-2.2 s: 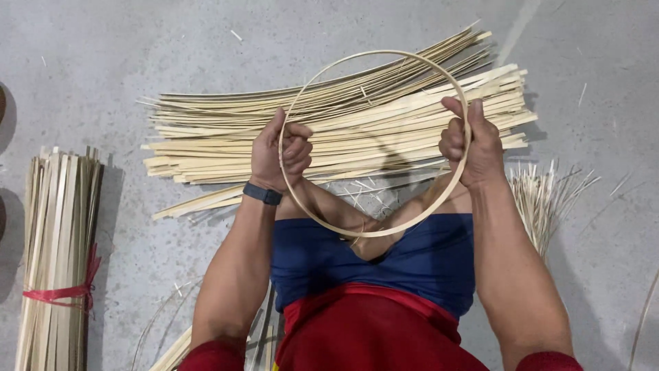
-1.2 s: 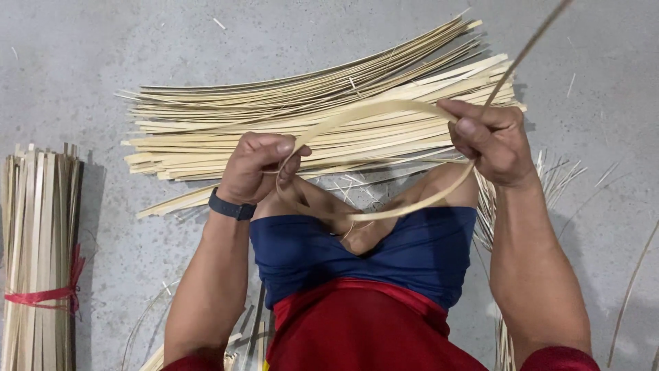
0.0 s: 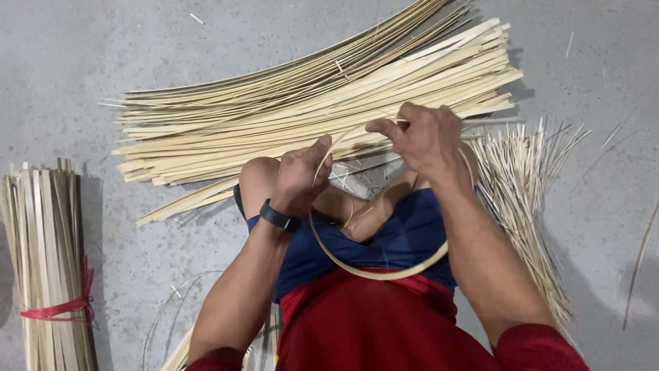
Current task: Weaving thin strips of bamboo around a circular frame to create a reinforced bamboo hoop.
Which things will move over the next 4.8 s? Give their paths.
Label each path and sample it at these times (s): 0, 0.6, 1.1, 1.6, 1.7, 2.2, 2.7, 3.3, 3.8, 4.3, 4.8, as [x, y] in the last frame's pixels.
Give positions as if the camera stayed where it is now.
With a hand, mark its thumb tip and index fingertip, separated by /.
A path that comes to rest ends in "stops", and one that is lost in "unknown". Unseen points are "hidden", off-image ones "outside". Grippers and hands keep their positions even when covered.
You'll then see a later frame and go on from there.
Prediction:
bound bamboo hoop: [392, 198] [390, 173] [366, 90] [374, 116] [392, 123] [383, 201] [388, 198] [340, 27] hidden hidden hidden
thin bamboo binding strip: hidden [425, 74] [534, 48] [470, 24] [454, 18] hidden hidden [539, 61] [483, 158] [451, 170] [616, 170]
left hand: [324, 137]/[325, 163] [310, 138]/[315, 168] [256, 101]/[269, 123] [344, 143]/[351, 141] [356, 144]/[360, 144] [334, 140]/[336, 163] [326, 131]/[324, 159] [254, 43]/[278, 47] [317, 140]/[313, 127] [310, 134]/[306, 125] [301, 179]/[305, 174]
right hand: [371, 120]/[412, 138] [420, 89]/[447, 124] [475, 118]/[422, 124] [437, 109]/[405, 132] [429, 89]/[396, 120] [352, 145]/[390, 137] [367, 128]/[402, 146] [540, 118]/[508, 137] [475, 181]/[481, 194] [458, 185]/[458, 199] [586, 145]/[568, 130]

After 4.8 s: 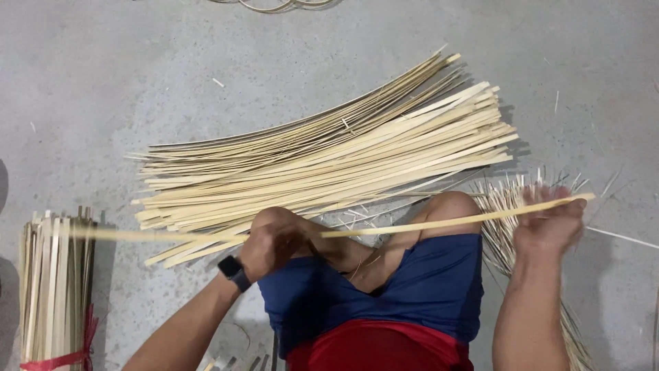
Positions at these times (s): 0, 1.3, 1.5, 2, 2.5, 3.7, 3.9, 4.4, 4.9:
thin bamboo binding strip: [613, 234] [340, 305] [334, 307] [347, 328] [350, 345] [371, 216] [375, 221] [383, 240] hidden
flat bamboo strip: [329, 234] [341, 262] [344, 262] [341, 262] [342, 260] [330, 160] [331, 174] [332, 184] [330, 204]
left hand: [297, 241]/[302, 236] [356, 225]/[344, 234] [370, 228]/[357, 241] [371, 231]/[357, 242] [368, 240]/[361, 258] [309, 198]/[320, 201] [317, 206]/[327, 205] [313, 216]/[323, 216] [332, 223]/[339, 217]
right hand: [579, 208]/[560, 191] [395, 237]/[358, 241] [393, 235]/[359, 243] [379, 239]/[381, 237] [382, 245]/[382, 241] [417, 236]/[413, 234] [369, 229]/[366, 214] [337, 220]/[337, 217] [358, 208]/[364, 193]

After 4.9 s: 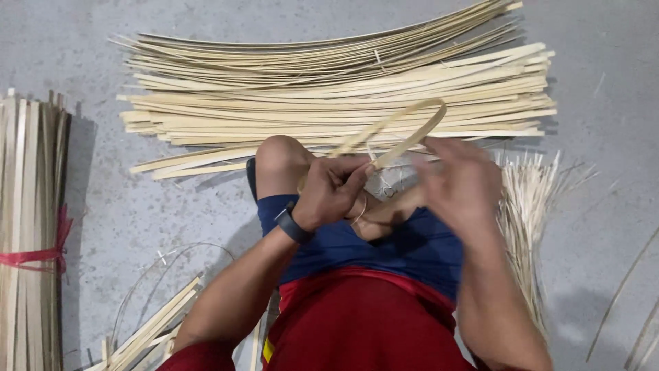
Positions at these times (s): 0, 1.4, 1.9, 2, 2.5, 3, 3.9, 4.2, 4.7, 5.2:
thin bamboo binding strip: hidden [320, 117] [388, 147] [364, 125] [356, 138] [349, 150] hidden hidden [321, 134] [360, 167]
flat bamboo strip: [373, 149] [395, 133] [450, 188] [411, 127] [443, 139] [390, 109] [305, 212] [310, 205] [304, 221] [332, 227]
left hand: [373, 170]/[379, 165] [379, 188]/[382, 176] [398, 211]/[405, 213] [378, 187]/[387, 181] [384, 174]/[391, 178] [374, 182]/[383, 174] [306, 179]/[311, 183] [321, 161]/[326, 164] [334, 150]/[334, 163] [353, 150]/[349, 171]
right hand: [404, 160]/[413, 144] [381, 193]/[386, 181] [392, 148]/[378, 151] [391, 158]/[386, 156] [404, 165]/[403, 172] [393, 172]/[397, 152] [312, 183]/[311, 173] [344, 165]/[344, 163] [361, 151]/[364, 151] [375, 162]/[379, 161]

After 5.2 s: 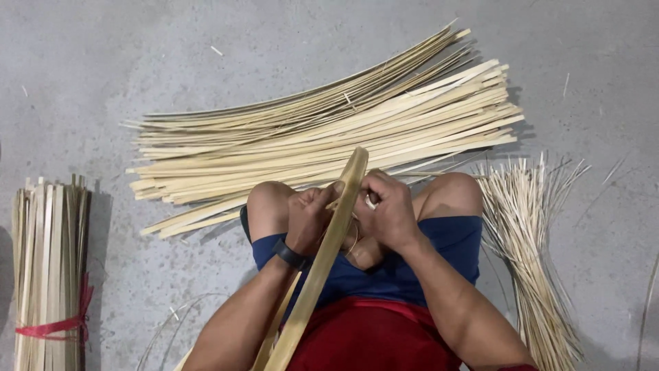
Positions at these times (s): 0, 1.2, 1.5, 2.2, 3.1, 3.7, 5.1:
thin bamboo binding strip: [336, 203] [360, 272] [380, 269] hidden [338, 166] hidden [417, 143]
flat bamboo strip: [317, 263] [364, 214] [360, 214] [309, 135] [406, 259] [393, 208] hidden
left hand: [330, 188]/[329, 208] [342, 192]/[355, 182] [349, 187]/[349, 176] [293, 165]/[288, 154] [335, 134]/[354, 195] [313, 155]/[313, 169] [304, 189]/[295, 180]
right hand: [346, 196]/[349, 195] [364, 239]/[375, 255] [370, 255]/[381, 268] [581, 173]/[568, 165] [354, 183]/[378, 180] [479, 126]/[448, 146] [436, 68]/[407, 80]

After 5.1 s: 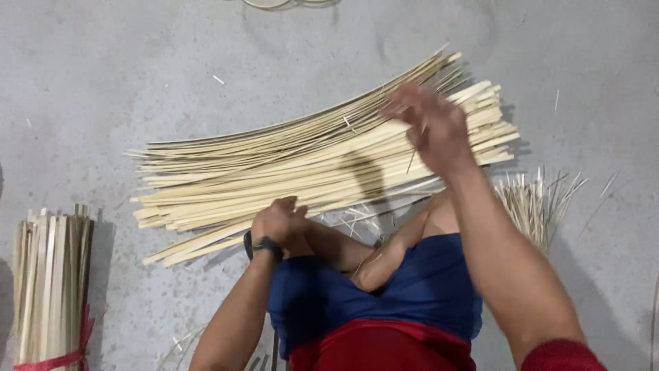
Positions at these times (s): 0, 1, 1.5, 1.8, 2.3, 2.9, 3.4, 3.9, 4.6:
thin bamboo binding strip: [412, 160] [448, 194] [473, 232] hidden hidden hidden [362, 250] [402, 237] [399, 176]
flat bamboo strip: hidden [309, 178] [341, 196] [343, 229] [432, 258] [377, 247] [373, 248] [368, 249] [363, 133]
left hand: [303, 206]/[293, 197] [315, 180]/[312, 169] [317, 191]/[320, 189] [310, 229]/[317, 231] [188, 269]/[191, 266] [308, 179]/[320, 170] [386, 210]/[378, 224] [384, 216]/[381, 227] [342, 92]/[351, 94]
right hand: [426, 89]/[399, 100] [442, 208]/[433, 213] [519, 189]/[499, 177] [598, 194]/[603, 179] outside [458, 192]/[447, 181] [419, 225]/[382, 224] [410, 222]/[402, 220] [376, 171]/[376, 169]

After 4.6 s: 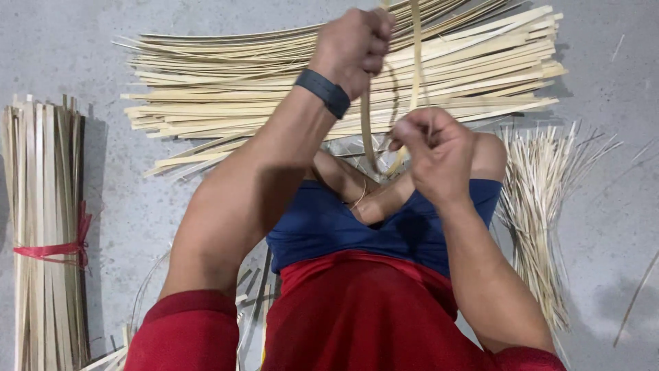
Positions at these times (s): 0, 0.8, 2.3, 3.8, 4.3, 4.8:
thin bamboo binding strip: [428, 132] [382, 148] hidden hidden hidden hidden
flat bamboo strip: [391, 77] [351, 60] outside hidden hidden hidden
flat pale bamboo strip: hidden hidden hidden [398, 167] [432, 214] [371, 229]
left hand: [376, 18]/[388, 21] outside [335, 147]/[330, 141] [301, 166]/[307, 157] [172, 203]/[181, 200] [236, 113]/[255, 108]
right hand: [403, 123]/[403, 121] [375, 151]/[382, 138] unknown

